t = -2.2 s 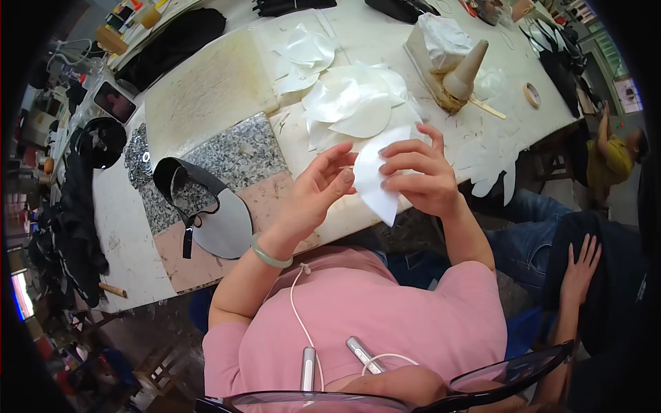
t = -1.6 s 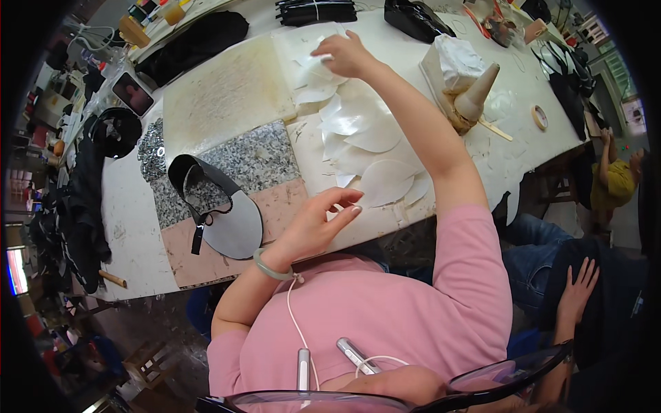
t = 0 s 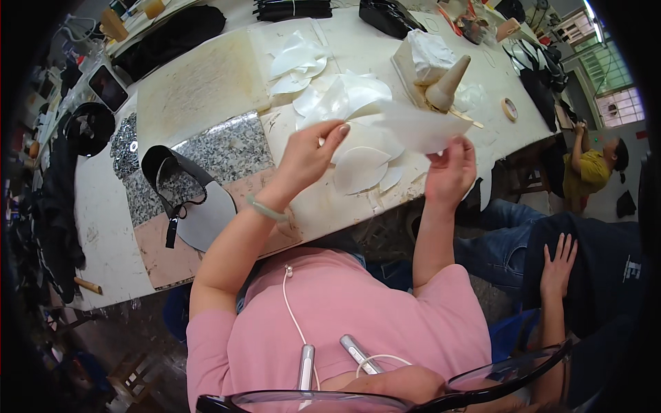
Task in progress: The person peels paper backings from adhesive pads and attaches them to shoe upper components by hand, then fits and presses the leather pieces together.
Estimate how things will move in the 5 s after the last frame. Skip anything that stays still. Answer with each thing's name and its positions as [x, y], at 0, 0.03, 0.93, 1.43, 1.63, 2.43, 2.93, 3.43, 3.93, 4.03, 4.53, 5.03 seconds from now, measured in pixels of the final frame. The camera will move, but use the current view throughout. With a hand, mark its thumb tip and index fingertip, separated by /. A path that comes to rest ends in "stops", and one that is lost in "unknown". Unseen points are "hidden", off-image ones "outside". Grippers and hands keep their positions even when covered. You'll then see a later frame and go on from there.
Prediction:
white half-moon adhesive pad: [299, 54] [299, 54] [299, 54] [299, 54] [299, 54] [364, 68] [305, 161] [231, 258] [209, 241] stops
long white curved adhesive pad: [423, 128] [411, 134] [293, 175] [226, 128] [216, 129] stops
narrow translucent tape strip: hidden hidden [343, 131] [401, 139] [416, 134] hidden hidden hidden hidden hidden hidden hidden
left hand: [338, 131]/[338, 117] [341, 133]/[343, 126] [245, 190]/[246, 182] [212, 93]/[214, 69] [302, 97]/[303, 75] [288, 130]/[292, 122] [278, 113]/[292, 117] [227, 258]/[224, 250] [203, 241]/[195, 234] [204, 241]/[196, 234] [205, 236]/[198, 235] [206, 235]/[198, 232]
right hand: [460, 140]/[456, 138] [444, 147]/[441, 145] [361, 112]/[355, 123] [414, 113]/[406, 102] [408, 96]/[396, 92] [383, 72]/[386, 70] [364, 162]/[358, 169] [268, 233]/[267, 223] [237, 214]/[241, 207] [236, 213]/[240, 205] [236, 210]/[239, 201] [240, 192]/[242, 167]

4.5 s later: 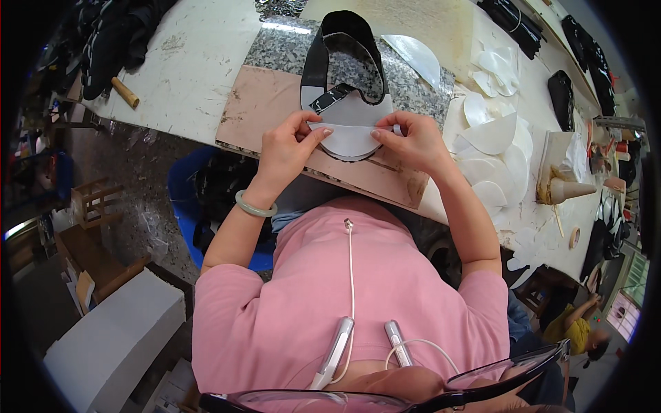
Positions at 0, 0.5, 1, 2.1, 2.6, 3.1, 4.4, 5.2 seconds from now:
narrow translucent tape strip: hidden hidden [420, 159] [348, 119] [345, 121] [345, 121] [366, 122] [367, 114]
left hand: [328, 132]/[317, 124] [331, 132]/[324, 123] [392, 179]/[396, 171] [315, 120]/[311, 118] [311, 121]/[309, 117] [311, 121]/[308, 118] [360, 151]/[361, 109] [363, 154]/[356, 100]
right hand: [378, 135]/[382, 129] [397, 125]/[414, 107] [462, 126]/[443, 109] [384, 124]/[385, 117] [381, 125]/[385, 120] [380, 125]/[385, 120] [380, 129]/[388, 131] [386, 122]/[392, 113]

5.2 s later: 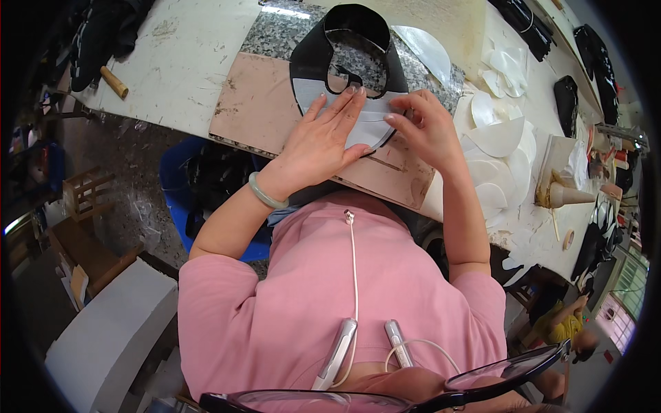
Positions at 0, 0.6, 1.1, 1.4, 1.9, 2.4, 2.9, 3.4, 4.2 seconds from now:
black patent shoe upper with grey lining: [349, 78] [349, 78] [349, 78] [349, 78] [349, 78] [349, 78] [338, 56] [336, 100] [334, 64]
white half-moon adhesive pad: [368, 134] [368, 134] [368, 134] [368, 134] [368, 134] [368, 134] [333, 113] [307, 99] [301, 69]
long white curved adhesive pad: [426, 52] [426, 52] [426, 52] [426, 52] [426, 52] [426, 52] [416, 45] [550, 117] hidden
narrow translucent tape strip: [372, 108] [372, 105] [370, 104] [371, 104] [361, 102] [351, 101] hidden hidden hidden
left hand: [366, 150]/[361, 93] [366, 150]/[363, 95] [365, 147]/[375, 111] [364, 147]/[376, 113] [358, 149]/[365, 108] [280, 59]/[274, 45] [280, 2]/outside [359, 61]/[388, 72] [469, 118]/[509, 96]
right hand: [392, 118]/[398, 109] [385, 118]/[394, 104] [387, 116]/[400, 104] [385, 117]/[398, 104] [378, 150]/[380, 115] [416, 121]/[405, 120] [429, 66]/[447, 58] [547, 135]/[549, 130] [534, 220]/[538, 228]

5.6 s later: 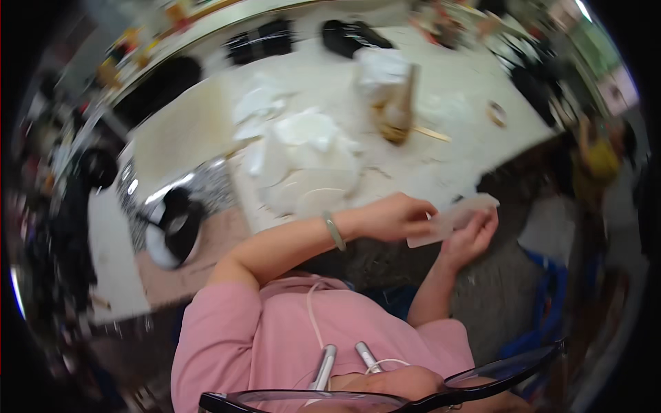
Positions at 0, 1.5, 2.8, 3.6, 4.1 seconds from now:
black patent shoe upper with grey lining: [174, 229] [157, 204] [161, 203] [172, 223] [177, 229]
white half-moon adhesive pad: [156, 248] [144, 189] [151, 188] [161, 197] [174, 215]
long white curved adhesive pad: [451, 219] [181, 217] [175, 219] [182, 248] [186, 255]
left hand: [426, 223]/[430, 213] [170, 227]/[177, 216] [164, 229]/[174, 213] [185, 261]/[184, 244] [188, 262]/[186, 248]
right hand: [486, 214]/[489, 204] [185, 212]/[185, 178] [177, 214]/[178, 187] [180, 235]/[181, 221] [175, 248]/[172, 211]

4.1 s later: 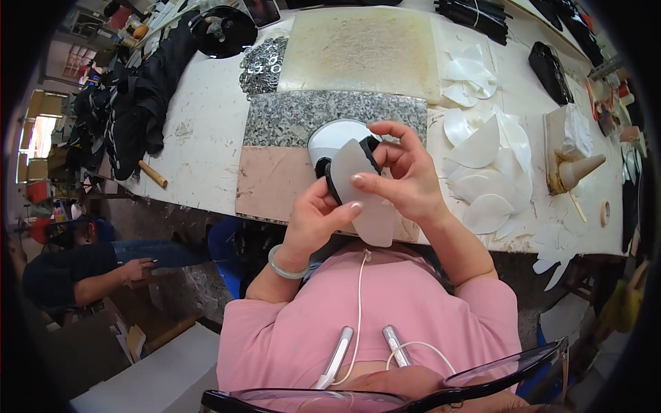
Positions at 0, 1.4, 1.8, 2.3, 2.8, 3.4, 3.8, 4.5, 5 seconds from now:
black patent shoe upper with grey lining: [339, 150] [314, 140] [316, 133] [314, 130] [370, 108] [351, 99] [351, 110] [365, 120] [350, 102]
long white curved adhesive pad: [364, 194] [331, 170] [330, 159] [323, 155] [334, 121] hidden hidden hidden hidden
left hand: [354, 200]/[354, 181] [334, 176]/[334, 155] [334, 156]/[330, 145] [328, 155]/[324, 144] [337, 185]/[335, 170] [328, 129]/[330, 89] [322, 134]/[328, 85] [332, 159]/[322, 106] [289, 134]/[279, 102]
right hand: [360, 181]/[369, 133] [348, 179]/[361, 177] [347, 180]/[356, 175] [354, 164]/[372, 163] [379, 131]/[379, 119] [384, 143]/[370, 108] [408, 130]/[395, 88] [424, 122]/[420, 78] [422, 112]/[416, 71]

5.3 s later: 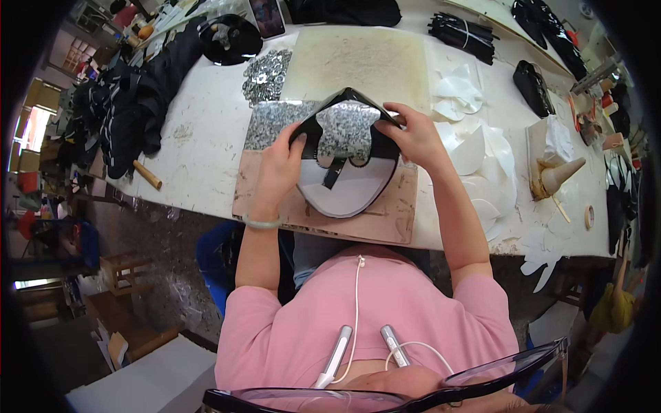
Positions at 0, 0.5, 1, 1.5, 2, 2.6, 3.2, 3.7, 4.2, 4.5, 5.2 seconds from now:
black patent shoe upper with grey lining: [346, 157] [337, 156] [336, 157] [341, 154] [356, 98] [350, 93] [346, 130] [339, 115] [358, 98] [368, 153] [328, 159]
white half-moon adhesive pad: [346, 201] [340, 197] [348, 194] [351, 207] hidden hidden hidden hidden hidden [399, 196] [330, 196]
left hand: [301, 137]/[296, 119] [322, 188]/[282, 143] [309, 111]/[296, 83] [316, 122]/[319, 107] [329, 121]/[334, 114] [331, 122]/[339, 131] [319, 109]/[343, 112] [329, 132]/[333, 128] [338, 151]/[343, 138] [295, 119]/[318, 123] [298, 144]/[286, 125]
right hand: [385, 127]/[389, 108] [353, 219]/[344, 196] [359, 119]/[369, 96] [367, 113]/[344, 93] [378, 110]/[375, 79] [364, 129]/[371, 85] [369, 126]/[359, 104] [364, 129]/[361, 98] [374, 151]/[378, 104] [402, 168]/[396, 128] [353, 193]/[345, 181]

